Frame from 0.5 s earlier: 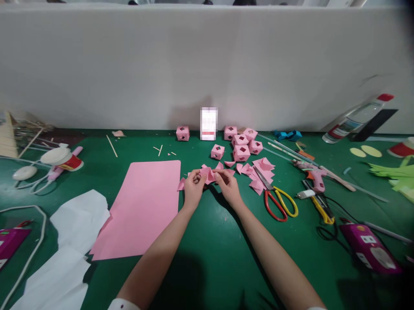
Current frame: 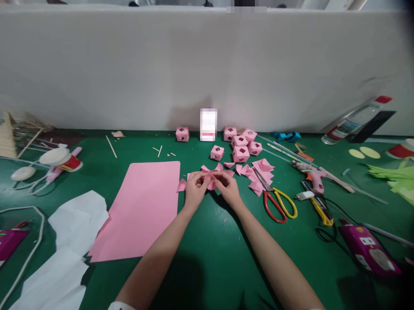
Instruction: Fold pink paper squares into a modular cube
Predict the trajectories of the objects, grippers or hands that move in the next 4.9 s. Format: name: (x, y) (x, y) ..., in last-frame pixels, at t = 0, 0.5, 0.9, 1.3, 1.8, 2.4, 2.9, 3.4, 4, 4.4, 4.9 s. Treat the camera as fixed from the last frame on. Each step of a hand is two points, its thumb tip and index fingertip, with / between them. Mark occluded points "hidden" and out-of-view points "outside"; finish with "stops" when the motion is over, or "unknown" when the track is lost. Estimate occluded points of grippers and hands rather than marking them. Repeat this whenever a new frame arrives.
right hand: (214, 179)/(210, 176) (221, 172)/(220, 174) (222, 171)/(222, 175) (216, 175)/(215, 176) (215, 177)/(215, 172) (214, 177)/(213, 177) (214, 177)/(215, 176) (214, 178)/(211, 176) (211, 180)/(209, 177) (212, 179)/(209, 176) (217, 177)/(214, 173)

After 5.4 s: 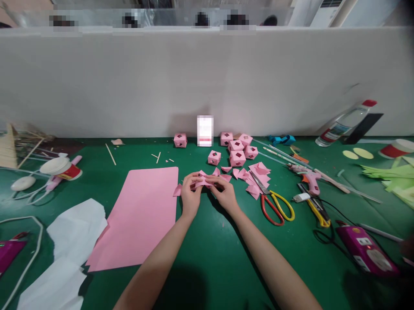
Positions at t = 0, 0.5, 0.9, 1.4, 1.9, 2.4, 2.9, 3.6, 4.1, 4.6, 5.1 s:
left hand: (201, 183)/(202, 181) (196, 176)/(197, 171) (205, 180)/(198, 172) (202, 179)/(199, 175) (204, 180)/(200, 178) (207, 181)/(204, 179) (210, 182)/(206, 177) (212, 185)/(204, 171) (209, 183)/(207, 172) (212, 185)/(208, 173) (203, 177)/(200, 170)
right hand: (211, 185)/(206, 180) (219, 179)/(217, 175) (217, 180)/(216, 175) (214, 181)/(214, 175) (212, 184)/(214, 178) (215, 182)/(215, 175) (214, 182)/(214, 173) (214, 185)/(213, 173) (213, 188)/(212, 176) (216, 183)/(216, 171) (215, 180)/(212, 180)

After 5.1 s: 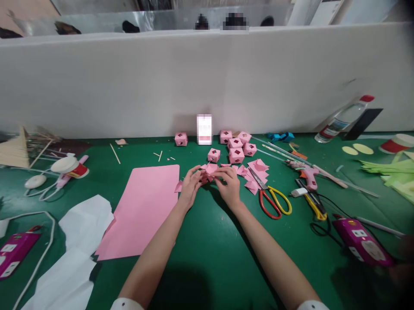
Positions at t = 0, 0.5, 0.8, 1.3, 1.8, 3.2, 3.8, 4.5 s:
left hand: (202, 173)/(200, 167) (206, 177)/(202, 174) (205, 177)/(202, 174) (207, 179)/(204, 176) (208, 180)/(206, 178) (207, 178)/(205, 173) stops

